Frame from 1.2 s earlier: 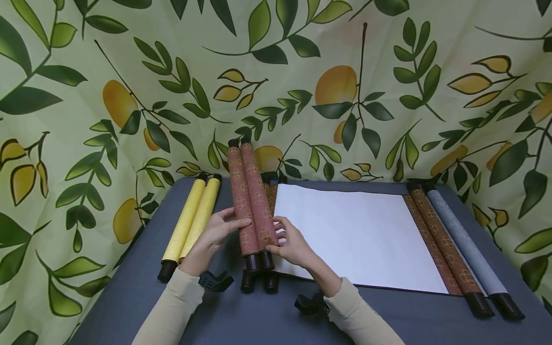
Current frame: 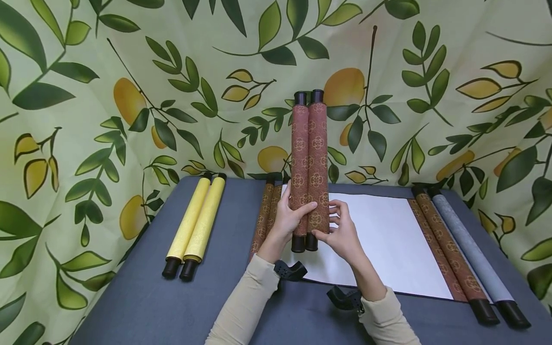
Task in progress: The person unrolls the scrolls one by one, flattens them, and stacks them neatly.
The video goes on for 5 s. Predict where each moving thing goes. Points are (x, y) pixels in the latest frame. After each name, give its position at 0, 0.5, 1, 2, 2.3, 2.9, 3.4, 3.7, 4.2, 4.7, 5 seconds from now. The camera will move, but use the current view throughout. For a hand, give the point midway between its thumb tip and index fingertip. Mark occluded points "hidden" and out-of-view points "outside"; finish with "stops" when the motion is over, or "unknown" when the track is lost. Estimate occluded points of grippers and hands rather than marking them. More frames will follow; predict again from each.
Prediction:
reddish-brown patterned scroll: (309, 171) (317, 173) (319, 173) (323, 172) (322, 172) (316, 173) (319, 174) stops
right hand: (323, 218) (319, 216) (323, 216) (331, 211) (332, 211) (330, 210) (336, 210) (339, 209) stops

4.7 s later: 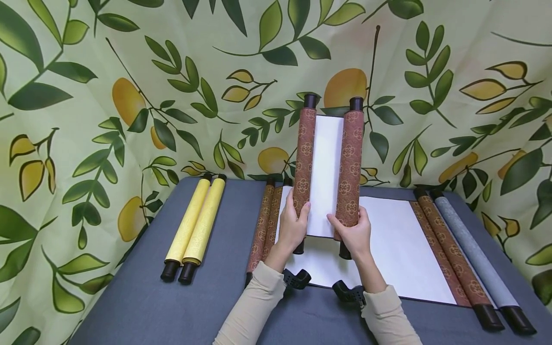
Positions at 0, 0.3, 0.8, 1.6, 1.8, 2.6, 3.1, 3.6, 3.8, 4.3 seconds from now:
left hand: (304, 194) (304, 195) (300, 196) (298, 193) (296, 193) (298, 196) (296, 197) (294, 197) (294, 196) (289, 192)
right hand: (343, 211) (343, 212) (344, 210) (357, 210) (359, 209) (357, 211) (359, 209) (362, 207) (366, 206) (369, 208)

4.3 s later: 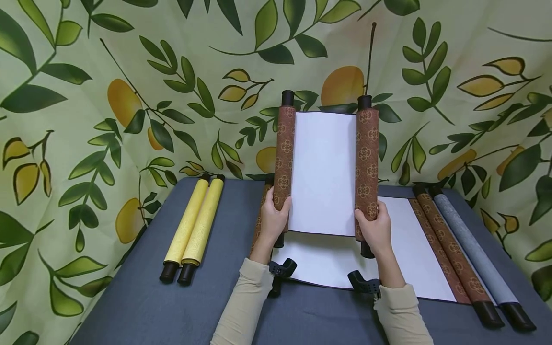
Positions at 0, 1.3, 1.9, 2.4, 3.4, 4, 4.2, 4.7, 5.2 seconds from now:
reddish-brown patterned scroll: (323, 173) (325, 175) (328, 174) (329, 175) (330, 177) stops
left hand: (287, 191) (286, 193) (284, 192) (280, 191) stops
right hand: (368, 206) (369, 208) (376, 206) (380, 206) (386, 206) (389, 205) (393, 204) (397, 207) (397, 206)

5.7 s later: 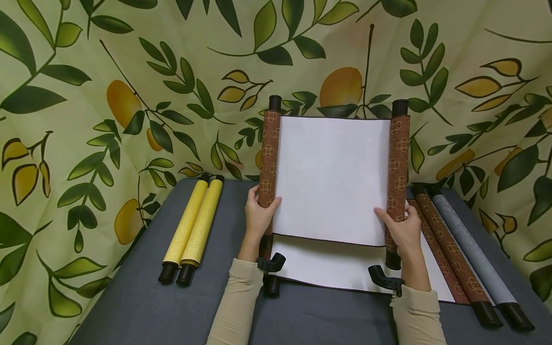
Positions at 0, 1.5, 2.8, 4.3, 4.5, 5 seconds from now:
left hand: (273, 191) (265, 189) (265, 191) (259, 191) (262, 191) (258, 190)
right hand: (394, 208) (400, 204) (404, 207) (404, 210) (408, 210) (411, 209)

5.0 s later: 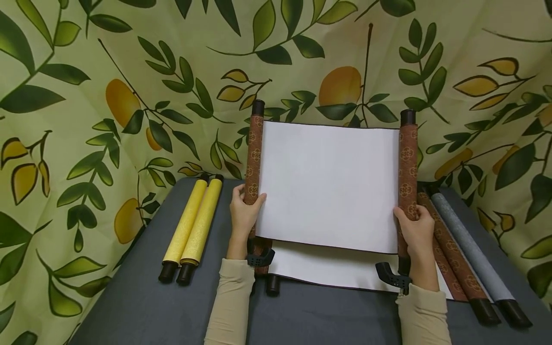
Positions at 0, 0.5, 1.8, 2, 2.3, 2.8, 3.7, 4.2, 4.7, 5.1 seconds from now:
left hand: (257, 190) (254, 191) (245, 194) (244, 193) (245, 193) (248, 195) (241, 195) (241, 195) (237, 192) (233, 192)
right hand: (409, 207) (405, 208) (409, 211) (412, 209) (416, 211) (412, 214) (420, 213) (424, 210) (430, 211) (430, 212)

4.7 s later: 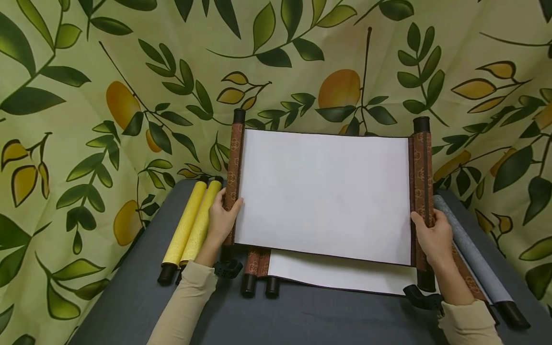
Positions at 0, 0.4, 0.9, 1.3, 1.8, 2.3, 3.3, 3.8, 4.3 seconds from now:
reddish-brown patterned scroll: (323, 195) (322, 195) (323, 197) (321, 199) (320, 200) (323, 200) (325, 199) (327, 200) (332, 207)
right hand: (429, 212) (429, 213) (430, 215) (430, 216) (433, 217) (436, 218) (439, 217) (442, 217) (449, 218)

